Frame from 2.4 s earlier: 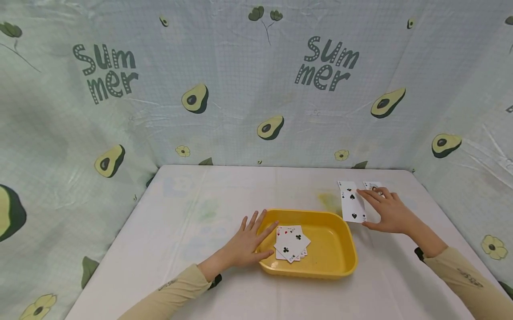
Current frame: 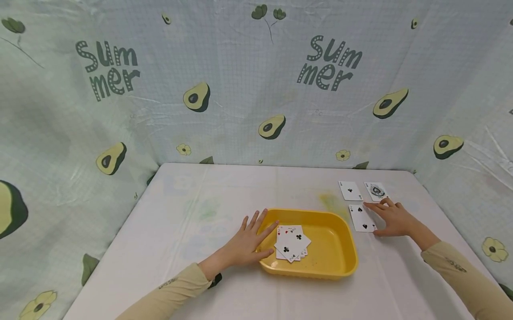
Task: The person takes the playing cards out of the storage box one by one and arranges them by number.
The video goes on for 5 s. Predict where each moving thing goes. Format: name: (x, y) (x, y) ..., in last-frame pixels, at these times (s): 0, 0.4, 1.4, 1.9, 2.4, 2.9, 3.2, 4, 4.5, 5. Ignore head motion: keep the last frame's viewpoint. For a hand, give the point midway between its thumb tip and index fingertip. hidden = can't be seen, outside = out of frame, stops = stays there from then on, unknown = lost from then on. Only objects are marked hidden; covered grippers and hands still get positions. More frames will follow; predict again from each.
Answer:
right hand: (366, 219) (366, 218) (341, 217) (330, 223) (313, 233) (298, 246) (294, 248) (296, 255) stops

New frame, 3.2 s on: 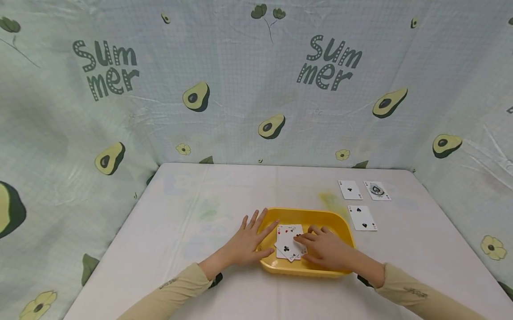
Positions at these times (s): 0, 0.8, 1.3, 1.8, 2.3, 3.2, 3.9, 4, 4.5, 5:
two of clubs playing card: (293, 243) (298, 244) (299, 244) (302, 245) (302, 244) (309, 243) (326, 237) (328, 236) (343, 230) (358, 223)
right hand: (294, 248) (296, 255) (296, 253) (297, 253) (297, 254) (304, 248) (323, 241) (326, 240) (342, 233) (358, 227)

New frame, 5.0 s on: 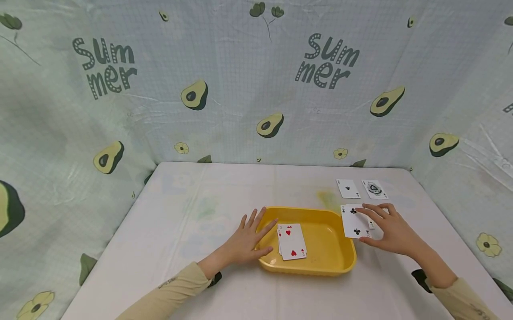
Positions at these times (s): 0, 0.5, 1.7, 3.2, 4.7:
two of clubs playing card: (355, 221) (372, 215) (390, 212) (389, 215) hidden
right hand: (355, 225) (371, 218) (387, 214) (385, 217) (361, 212)

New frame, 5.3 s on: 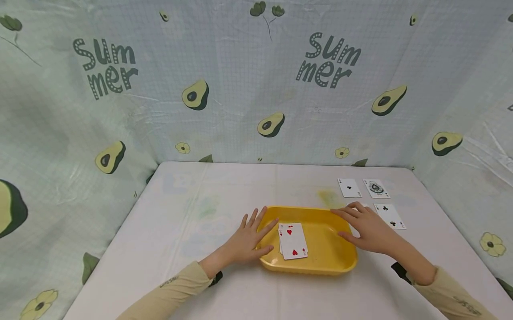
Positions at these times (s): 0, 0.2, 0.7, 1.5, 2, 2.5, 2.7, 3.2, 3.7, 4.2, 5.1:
two of hearts playing card: (293, 242) (293, 242) (293, 242) (293, 242) (295, 243) (296, 244) (297, 245) (298, 247) (303, 243) (308, 237) (335, 232)
right hand: (331, 223) (324, 224) (305, 234) (291, 248) (292, 250) (293, 252) (293, 252) (294, 247) (298, 244) (305, 237) (335, 233)

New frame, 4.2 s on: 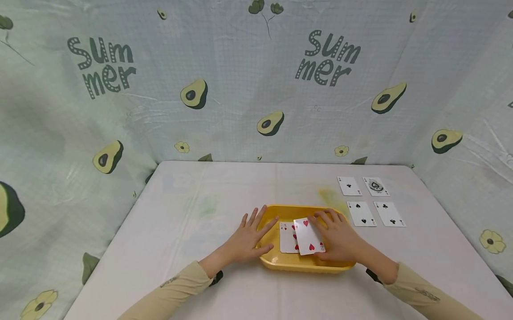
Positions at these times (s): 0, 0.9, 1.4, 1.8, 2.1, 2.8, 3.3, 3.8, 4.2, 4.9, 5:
two of hearts playing card: (309, 236) (336, 231) (350, 227) (363, 228) (373, 225) (395, 218) (409, 212) (419, 211) stops
right hand: (306, 236) (335, 232) (350, 228) (364, 229) (373, 226) (396, 218) (407, 213) (417, 211) stops

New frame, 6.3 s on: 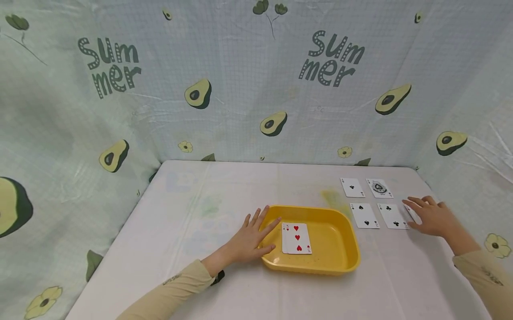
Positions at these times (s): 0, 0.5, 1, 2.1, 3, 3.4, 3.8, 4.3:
right hand: (402, 213) (384, 215) (367, 215) (318, 229) (295, 242) stops

